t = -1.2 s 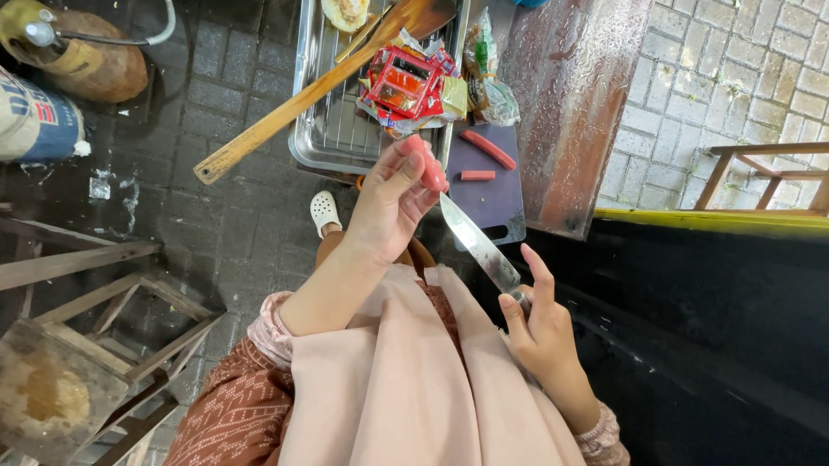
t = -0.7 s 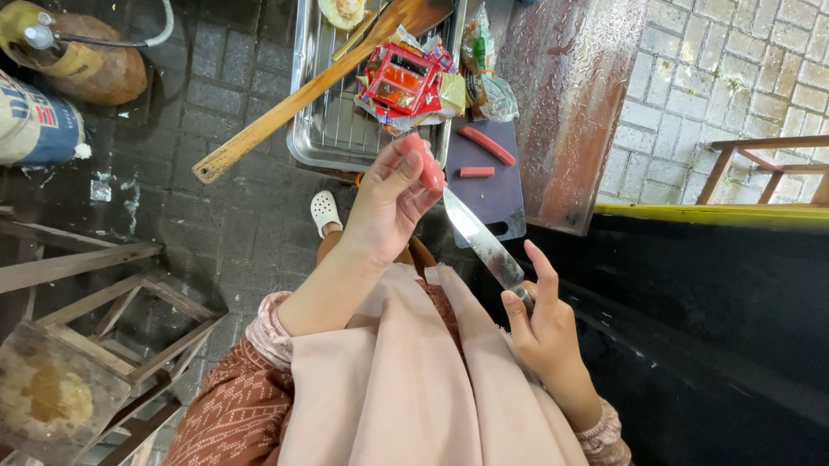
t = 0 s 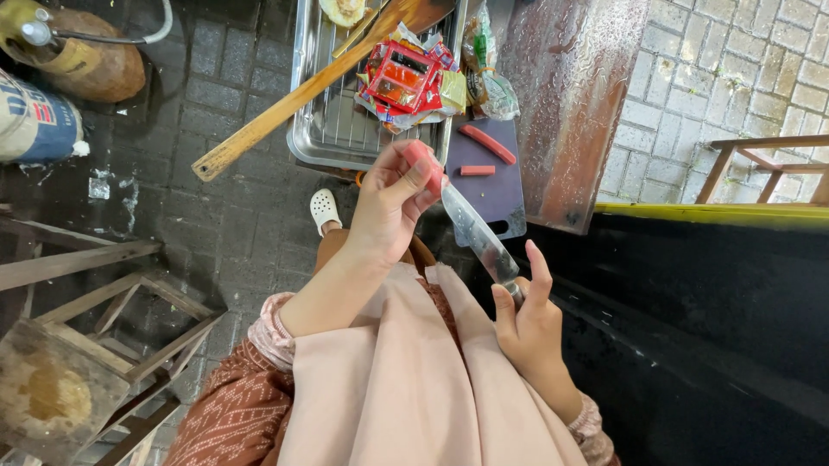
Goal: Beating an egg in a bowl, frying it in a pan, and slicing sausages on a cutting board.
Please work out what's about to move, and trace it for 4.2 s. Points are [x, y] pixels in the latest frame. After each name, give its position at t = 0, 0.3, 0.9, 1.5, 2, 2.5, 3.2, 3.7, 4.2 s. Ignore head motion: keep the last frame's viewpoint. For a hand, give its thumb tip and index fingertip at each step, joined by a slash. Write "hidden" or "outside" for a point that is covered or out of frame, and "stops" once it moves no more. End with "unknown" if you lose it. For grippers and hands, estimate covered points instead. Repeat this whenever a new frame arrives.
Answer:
steel kitchen knife: [487, 245] [475, 224] [532, 187] [403, 81] outside outside outside outside outside
short pink sausage piece: [425, 166] [415, 147] [444, 176] [367, 162] [64, 83] outside outside outside outside
left hand: [425, 162]/[425, 147] [413, 142]/[408, 132] [439, 167]/[446, 152] [351, 148]/[357, 126] [44, 64]/[76, 52] outside outside outside outside
right hand: [503, 290]/[535, 247] [483, 267]/[522, 227] [494, 206]/[567, 146] [373, 169]/[433, 73] [28, 77]/outside outside outside unknown

